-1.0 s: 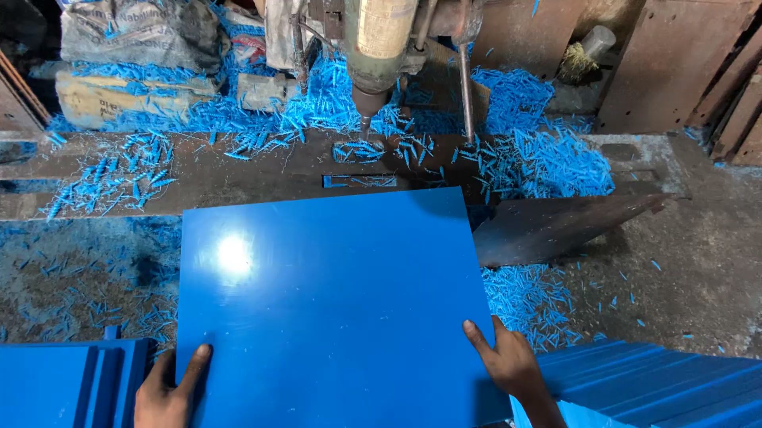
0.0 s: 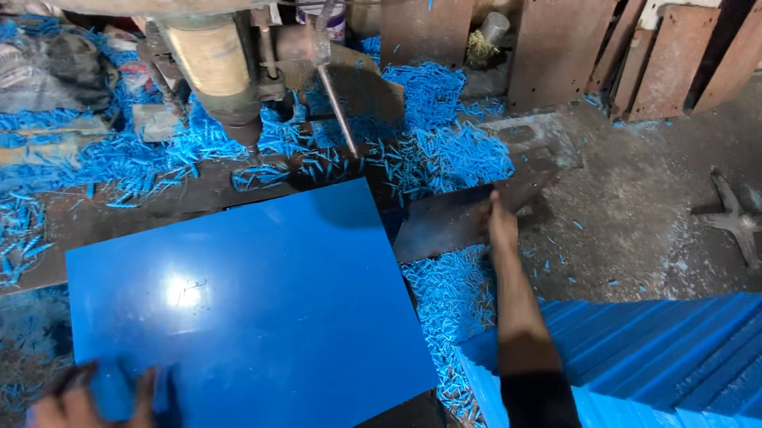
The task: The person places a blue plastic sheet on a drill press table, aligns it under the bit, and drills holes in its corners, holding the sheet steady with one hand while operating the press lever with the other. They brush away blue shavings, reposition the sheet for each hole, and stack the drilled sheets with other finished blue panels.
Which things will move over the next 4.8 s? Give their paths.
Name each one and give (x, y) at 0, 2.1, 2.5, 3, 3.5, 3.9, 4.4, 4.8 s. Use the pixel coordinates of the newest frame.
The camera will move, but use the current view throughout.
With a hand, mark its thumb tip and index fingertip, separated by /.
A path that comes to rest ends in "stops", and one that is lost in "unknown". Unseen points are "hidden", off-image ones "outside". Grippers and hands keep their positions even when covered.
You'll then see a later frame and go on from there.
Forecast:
blue plastic sheet: (244, 327) (153, 367) hidden hidden hidden hidden hidden hidden
brown template plate with four corner holes: (458, 218) (420, 298) (289, 344) (279, 335) (273, 335) (275, 333) (276, 337) (272, 343)
left hand: (161, 374)/(107, 369) (207, 405)/(223, 396) (112, 410)/(121, 405) (114, 392)/(113, 381) (116, 391)/(109, 374) (116, 388)/(114, 370) (119, 392)/(116, 374) (125, 402)/(110, 389)
right hand: (497, 197)/(481, 217) (599, 218)/(592, 211) (442, 260)/(442, 252) (420, 253)/(421, 244) (414, 253)/(418, 245) (413, 245)/(420, 238) (414, 248)/(421, 243) (413, 258)/(420, 250)

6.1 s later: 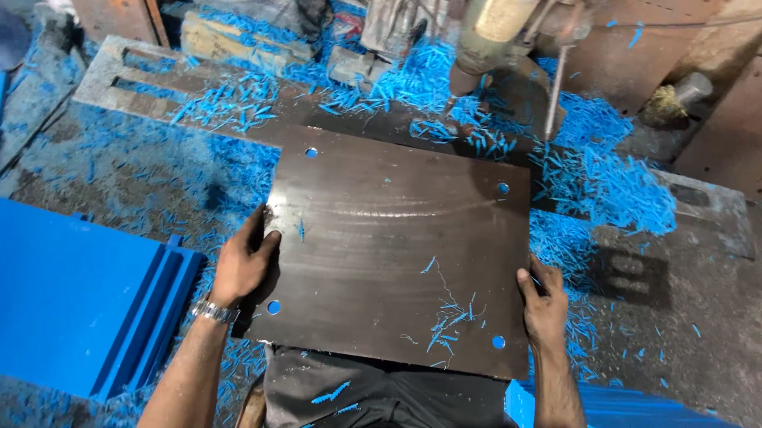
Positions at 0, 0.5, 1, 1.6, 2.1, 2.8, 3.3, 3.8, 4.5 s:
brown template plate with four corner holes: (396, 247) (394, 254) (363, 268) (355, 232) stops
metal drill press feed lever: (556, 93) (556, 93) (556, 93) (556, 93) (556, 93) (556, 93) outside (600, 102) (576, 109)
left hand: (280, 237)/(265, 209) (272, 232)/(260, 249) (234, 280)/(224, 291) (232, 252)/(238, 263) (237, 250)/(238, 260) (419, 146)/(385, 106) (425, 146)/(386, 113) (424, 147)/(386, 115) (426, 149)/(389, 119)
right hand: (517, 273)/(530, 257) (519, 285)/(535, 282) (498, 297)/(501, 315) (488, 223)/(492, 240) (501, 234)/(503, 258) (590, 138)/(607, 153) outside (613, 144)/(629, 126) (576, 166)/(584, 157)

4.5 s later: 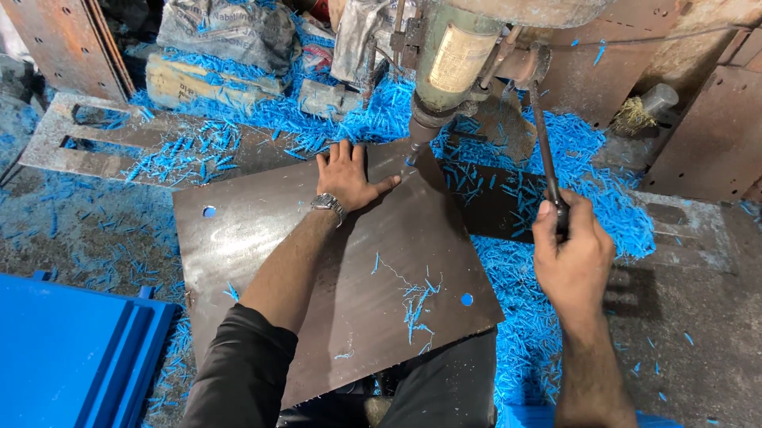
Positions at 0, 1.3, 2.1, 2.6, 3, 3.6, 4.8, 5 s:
metal drill press feed lever: (544, 149) (536, 133) (534, 133) (526, 133) (526, 131) (515, 140) (507, 125) (506, 129)
right hand: (549, 208)/(556, 196) (526, 170)/(535, 192) (523, 175)/(520, 195) (512, 175)/(509, 195) (507, 171)/(506, 195) (497, 168)/(491, 193) (480, 154)/(475, 172) (482, 155)/(477, 173)

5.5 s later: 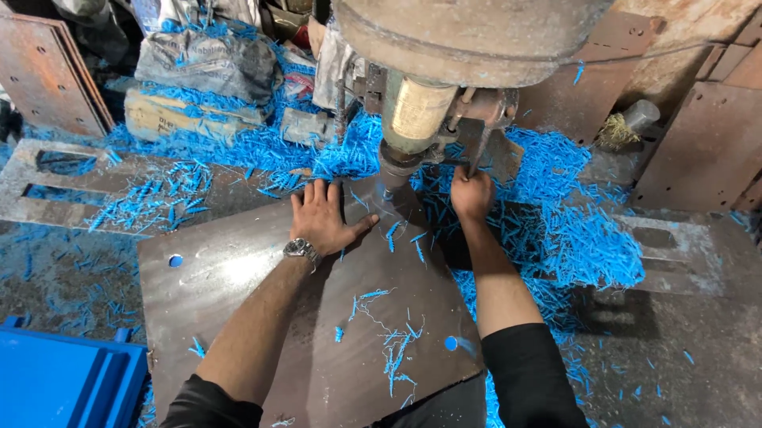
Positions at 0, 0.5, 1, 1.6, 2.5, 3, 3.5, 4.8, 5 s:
brown template plate with four corner holes: (310, 313) (308, 310) (308, 308) (310, 308) (316, 304) (315, 300) (316, 300) (312, 377) (314, 402)
metal drill press feed lever: (481, 149) (479, 144) (481, 134) (478, 128) (482, 130) (476, 123) hidden (494, 193) (494, 193)
left hand: (376, 221)/(337, 187) (377, 219)/(336, 184) (377, 219)/(337, 184) (374, 219)/(335, 183) (372, 217)/(336, 180) (373, 211)/(335, 176) (373, 208)/(334, 175) (404, 283)/(364, 239) (419, 318)/(387, 261)
right hand: (467, 172)/(460, 183) (466, 157)/(459, 177) (464, 146)/(460, 162) (460, 129)/(457, 138) (476, 127)/(478, 131) (493, 114)/(482, 111) (470, 111)/(470, 113) (495, 298)/(495, 292) (480, 372)/(480, 367)

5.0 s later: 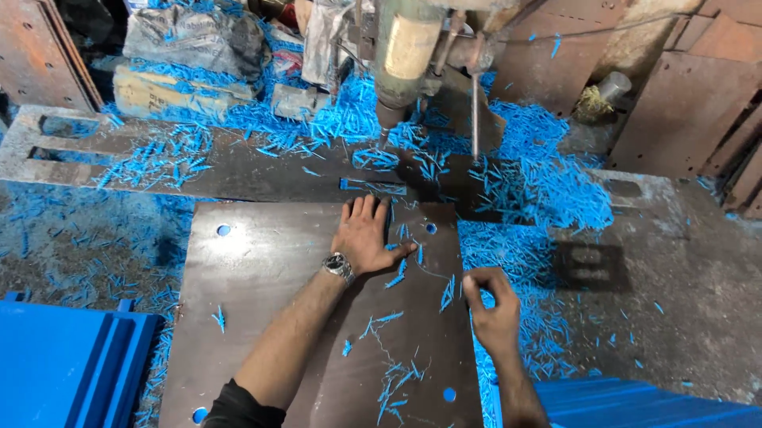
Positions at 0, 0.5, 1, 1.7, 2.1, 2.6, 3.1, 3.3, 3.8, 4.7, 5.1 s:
brown template plate with four corner holes: (321, 321) (329, 324) (333, 330) (310, 305) (332, 315) (335, 297) (346, 281) stops
left hand: (414, 246)/(384, 198) outside/(519, 416) (290, 411)/(266, 378) (211, 308)/(196, 278) (226, 263)/(210, 236) (225, 236)/(208, 205) (238, 207)/(218, 174) (237, 200)/(218, 169) (348, 184)/(319, 144) (371, 172)/(343, 136) (290, 151)/(270, 132)
right hand: (468, 282)/(468, 279) (507, 279)/(508, 278) (447, 232)/(458, 219) (444, 274)/(471, 267) (461, 353)/(492, 343) (491, 358)/(489, 359) (457, 380)/(492, 339) (456, 370)/(491, 327) (458, 375)/(494, 332) (467, 381)/(499, 337) (466, 379)/(495, 335)

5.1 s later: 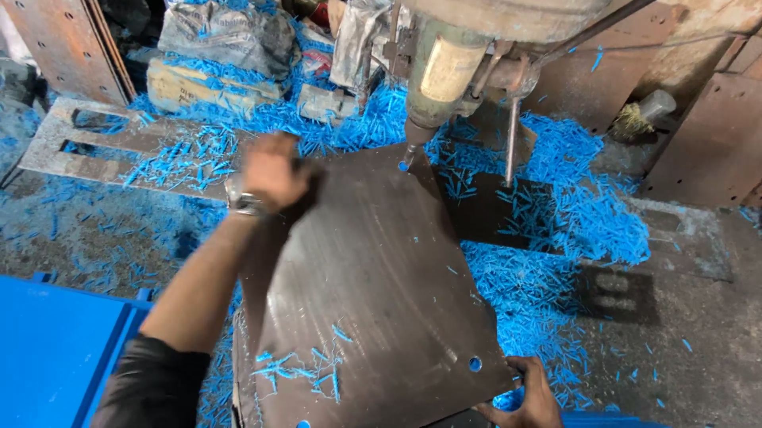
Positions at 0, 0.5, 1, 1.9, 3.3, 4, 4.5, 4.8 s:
metal drill press feed lever: (512, 140) (512, 140) (512, 140) (551, 148) (539, 135) (527, 133) stops
left hand: (310, 161)/(291, 140) (392, 186)/(350, 151) (392, 187)/(350, 154) (392, 189)/(350, 154) (391, 189)/(350, 153) (389, 193)/(353, 159) stops
right hand: (476, 408)/(510, 364) (479, 411)/(513, 367) (665, 106)/(682, 101) (564, 200)/(571, 181) (543, 186)/(544, 208) (515, 171)/(510, 196) (521, 174)/(510, 197) (520, 175)/(509, 196)

